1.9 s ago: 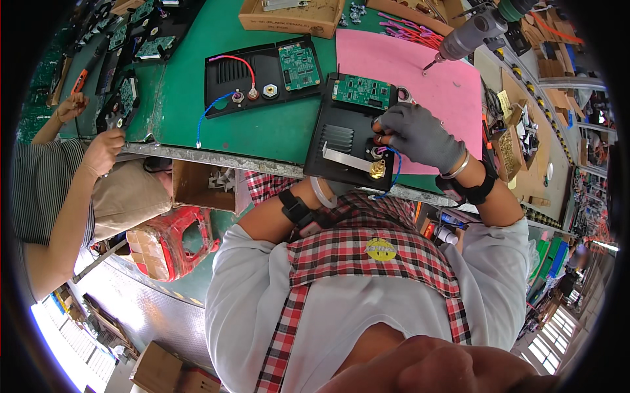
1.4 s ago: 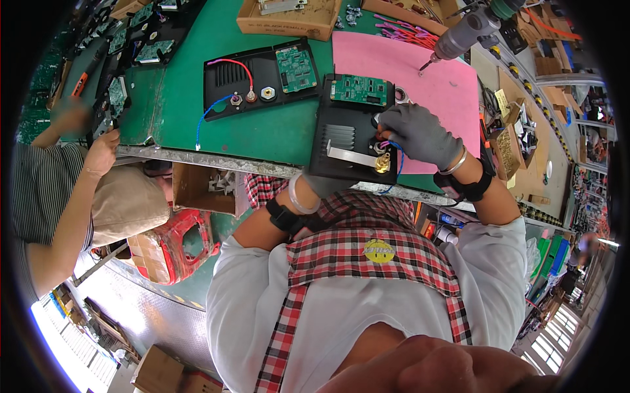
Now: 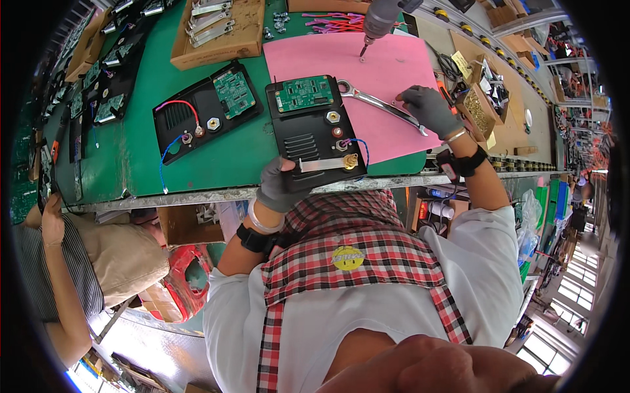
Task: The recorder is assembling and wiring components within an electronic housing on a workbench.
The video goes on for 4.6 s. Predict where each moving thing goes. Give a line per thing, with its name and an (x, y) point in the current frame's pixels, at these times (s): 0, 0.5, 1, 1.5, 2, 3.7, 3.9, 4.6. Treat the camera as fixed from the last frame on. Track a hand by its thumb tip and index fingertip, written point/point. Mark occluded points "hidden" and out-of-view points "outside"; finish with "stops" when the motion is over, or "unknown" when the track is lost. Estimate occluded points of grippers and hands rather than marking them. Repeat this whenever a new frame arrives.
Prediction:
black housing panel with green circuit board and brass fitting: (314, 132) (316, 130) (315, 130) (315, 130) (316, 130) (302, 128) (302, 130) (295, 125)
right hand: (405, 105)/(401, 100) (356, 121)/(351, 117) (344, 131)/(349, 123) (339, 126)/(348, 119) (345, 109)/(356, 112) (323, 131)/(320, 122) (323, 131)/(321, 123) (389, 104)/(388, 85)

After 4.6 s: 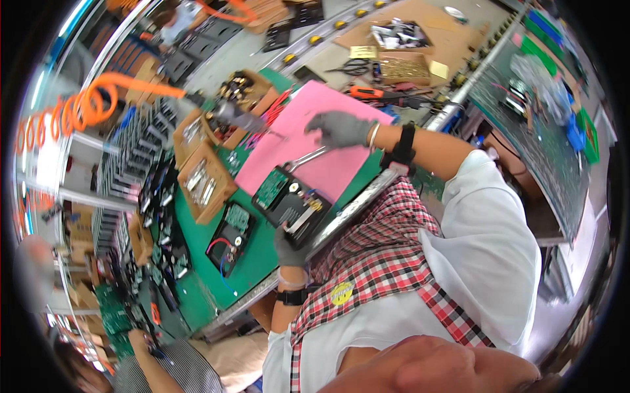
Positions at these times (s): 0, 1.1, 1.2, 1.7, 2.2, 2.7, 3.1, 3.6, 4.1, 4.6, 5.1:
black housing panel with green circuit board and brass fitting: (290, 206) (247, 257) (254, 255) (263, 257) (281, 244) (278, 211) stops
needle-nose pliers with teal handles: hidden (465, 24) (465, 24) (454, 49) (459, 34) (374, 209) (356, 209) (320, 166) (314, 181) (314, 184) (310, 181)
left hand: (290, 226)/(293, 217) (262, 215)/(271, 219) (274, 210)/(283, 214) (271, 232)/(278, 235) (275, 260)/(281, 259) (280, 227)/(277, 221) (281, 228)/(277, 216) (282, 230)/(278, 220) (283, 227)/(276, 218) stops
right hand: (319, 145)/(310, 134) (468, 39)/(473, 35) (470, 35)/(473, 30) (453, 40)/(465, 43) (455, 24)/(451, 26) (376, 177)/(361, 188) (390, 218)/(363, 203) (349, 156)/(319, 157) (348, 171)/(315, 172) (352, 172)/(316, 171) (342, 167)/(315, 168)

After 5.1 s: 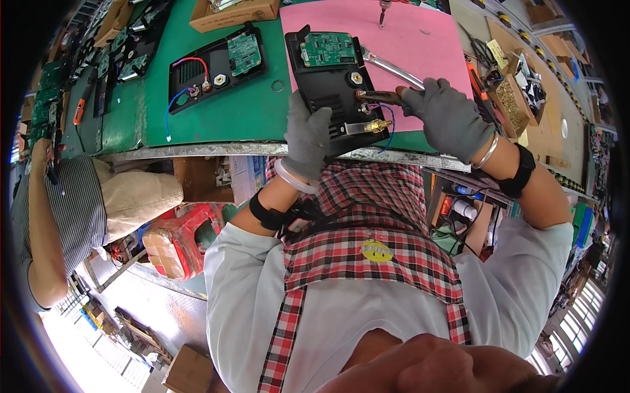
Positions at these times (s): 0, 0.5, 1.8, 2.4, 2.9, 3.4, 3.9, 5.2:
needle-nose pliers with teal handles: (398, 98) (378, 69) (404, 105) (390, 69) (422, 90) hidden hidden hidden
left hand: (324, 111)/(319, 91) (305, 108)/(312, 90) (358, 132)/(364, 101) (318, 121)/(335, 100) (317, 120)/(334, 99) (322, 124)/(336, 100) (325, 128)/(337, 103) (328, 120)/(344, 109)
right hand: (430, 118)/(407, 91) (403, 55)/(374, 59) (432, 126)/(411, 98) (411, 63)/(386, 60) (433, 107)/(426, 84) (372, 95)/(366, 84) (372, 98)/(370, 84) (377, 96)/(376, 86)

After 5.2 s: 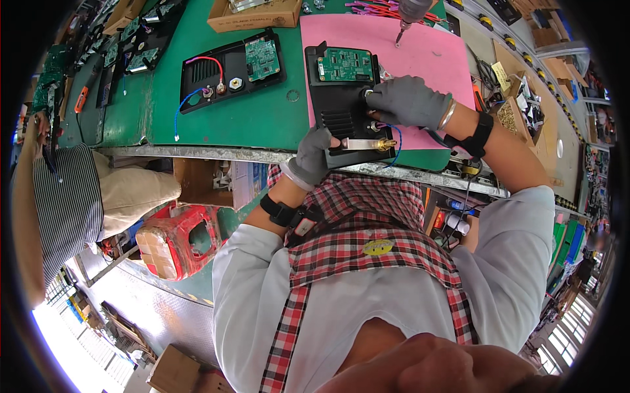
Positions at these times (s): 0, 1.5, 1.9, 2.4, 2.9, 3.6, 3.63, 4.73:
black housing panel with green circuit board and brass fitting: (348, 104) (353, 106) (360, 110) (358, 112) (349, 104) (373, 114) (373, 115) (362, 116)
needle-nose pliers with teal handles: hidden (427, 117) (427, 112) (422, 122) (419, 117) (439, 110) (439, 110) (435, 115)
left hand: (333, 132)/(348, 123) (328, 131)/(332, 103) (330, 138)/(343, 114) (331, 141)/(344, 116) (341, 141)/(338, 101) (337, 142)/(354, 106) (338, 142)/(355, 106) (331, 146)/(339, 104)
right hand: (380, 112)/(380, 102) (446, 127)/(431, 102) (447, 103)/(426, 97) (439, 126)/(423, 111) (433, 134)/(421, 106) (451, 99)/(442, 95) (451, 100)/(442, 96) (448, 108)/(441, 100)

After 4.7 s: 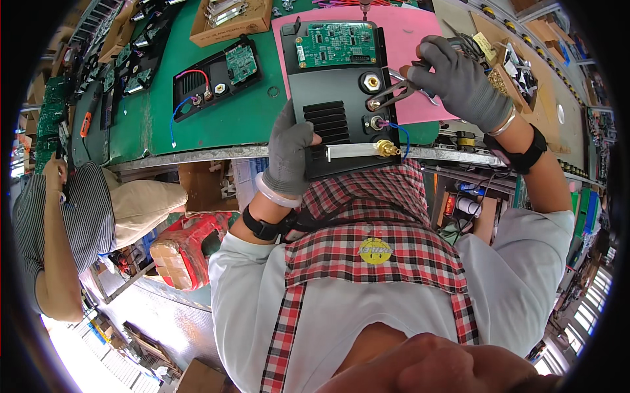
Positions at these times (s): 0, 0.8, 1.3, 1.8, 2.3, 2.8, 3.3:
black housing panel with green circuit board and brass fitting: (340, 99) (343, 106) (352, 115) (350, 116) (340, 96) (339, 102) (347, 95)
needle-nose pliers with teal handles: (411, 85) (410, 95) (413, 121) (403, 129) (411, 58) (418, 64) (418, 64)
left hand: (311, 131)/(315, 92) (312, 136)/(323, 94) (324, 146)/(339, 116) (324, 143)/(332, 114) (316, 119)/(322, 99) (319, 124)/(313, 103) (301, 95)/(299, 78)
right hand: (424, 78)/(414, 70) (427, 84)/(410, 77) (430, 120)/(420, 109) (421, 132)/(410, 120) (412, 54)/(408, 43) (419, 3)/(416, 2) (480, 1)/(476, 1)

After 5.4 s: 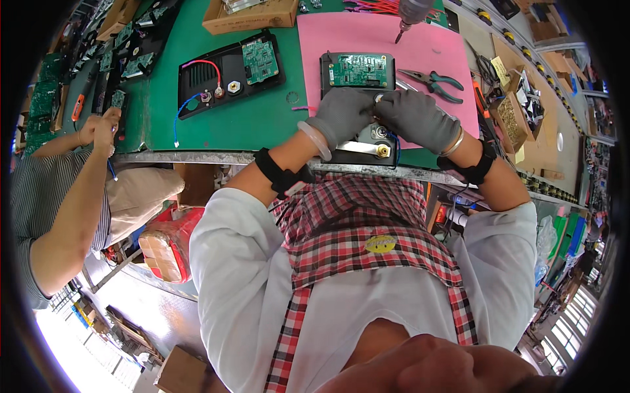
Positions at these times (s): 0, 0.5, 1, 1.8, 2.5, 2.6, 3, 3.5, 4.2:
right hand: (384, 117)/(388, 112) (385, 117)/(386, 109) (383, 118)/(381, 109) (387, 115)/(389, 107) (395, 114)/(398, 103) (399, 116)/(397, 103) (386, 117)/(385, 104) stops

